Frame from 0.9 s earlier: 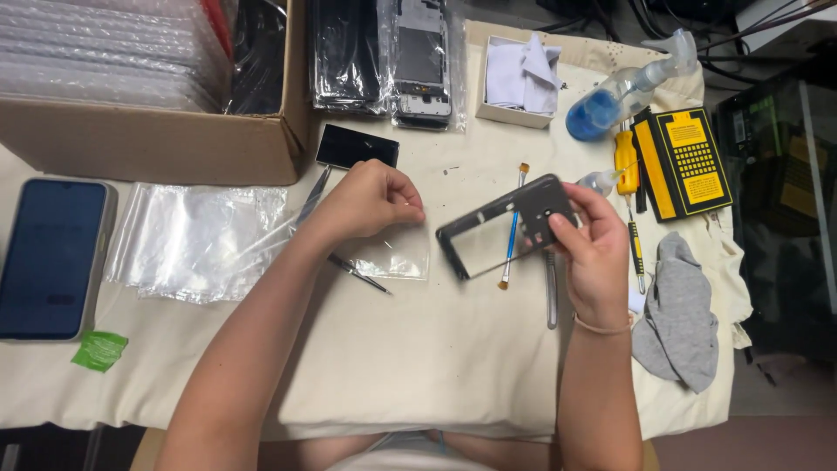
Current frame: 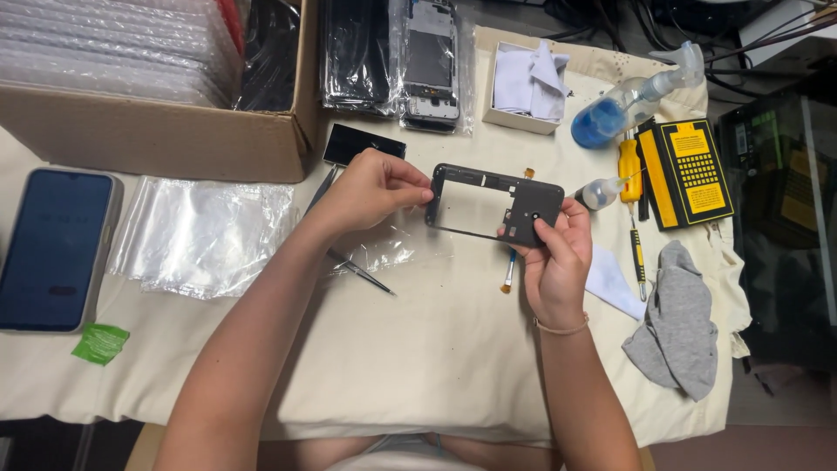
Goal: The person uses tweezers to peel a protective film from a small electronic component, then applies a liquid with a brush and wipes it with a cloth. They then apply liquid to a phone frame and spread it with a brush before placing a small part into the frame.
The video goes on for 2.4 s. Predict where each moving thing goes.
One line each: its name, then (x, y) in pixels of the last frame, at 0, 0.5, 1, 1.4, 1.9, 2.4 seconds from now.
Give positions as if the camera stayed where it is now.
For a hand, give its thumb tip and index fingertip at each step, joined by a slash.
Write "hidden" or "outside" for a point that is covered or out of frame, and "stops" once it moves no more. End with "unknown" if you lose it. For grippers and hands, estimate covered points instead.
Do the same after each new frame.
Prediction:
black phone frame: (494, 205) (450, 229) (418, 248) (384, 241) (431, 231) (460, 223)
clear plastic bag: (373, 245) (385, 245) (391, 250) (378, 251) (443, 217) (466, 212)
left hand: (426, 200)/(431, 189) (436, 207)/(442, 195) (457, 230)/(459, 216) (463, 226)/(466, 221) (428, 157)/(431, 142) (409, 223)/(405, 227)
right hand: (540, 221)/(559, 204) (496, 236)/(512, 213) (465, 250)/(478, 236) (454, 254)/(452, 247) (508, 188)/(510, 184) (538, 157)/(562, 131)

